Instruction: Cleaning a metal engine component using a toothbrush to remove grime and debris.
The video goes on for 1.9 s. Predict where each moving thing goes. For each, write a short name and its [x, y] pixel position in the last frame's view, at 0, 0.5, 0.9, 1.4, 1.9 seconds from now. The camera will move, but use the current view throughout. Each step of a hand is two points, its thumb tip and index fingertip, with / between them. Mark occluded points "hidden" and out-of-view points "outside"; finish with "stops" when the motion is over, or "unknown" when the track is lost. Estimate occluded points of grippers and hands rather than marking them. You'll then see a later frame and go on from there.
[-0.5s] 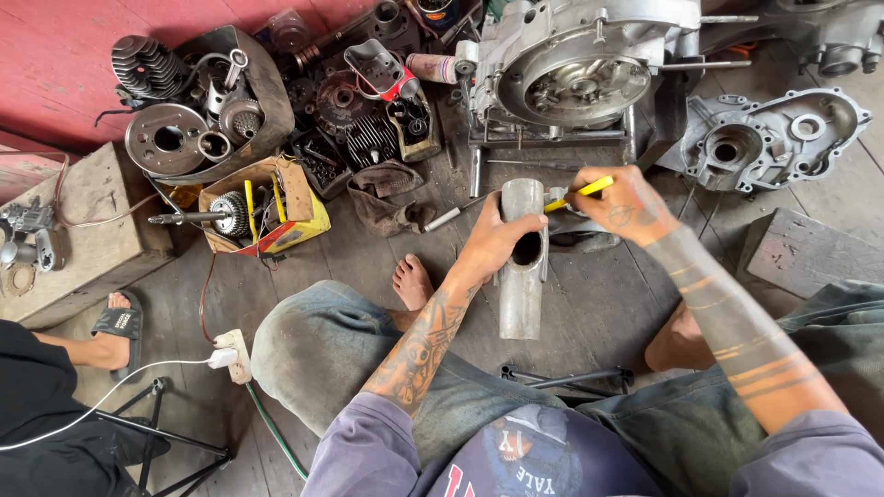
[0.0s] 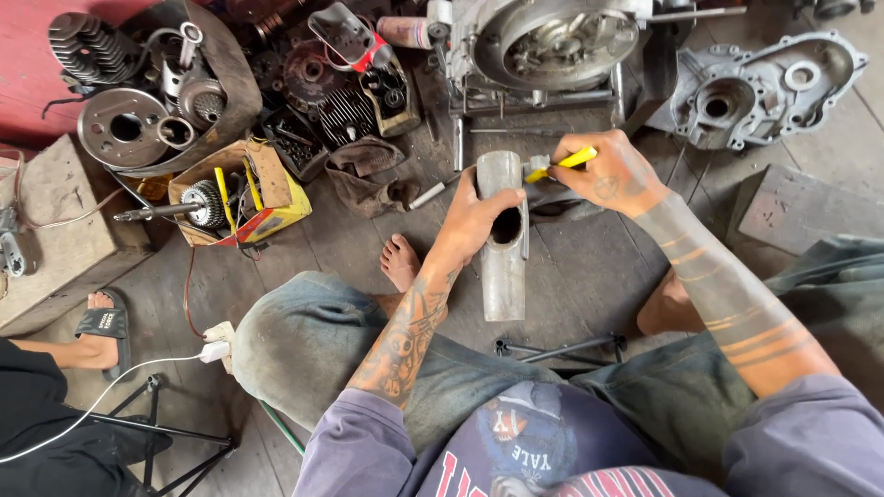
yellow toothbrush: [561, 164] [581, 152] [577, 146] [563, 165] [578, 143]
right hand: [561, 172]/[556, 169] [578, 160]/[577, 155] [571, 163]/[570, 155] [566, 170]/[563, 168] [573, 156]/[571, 149]

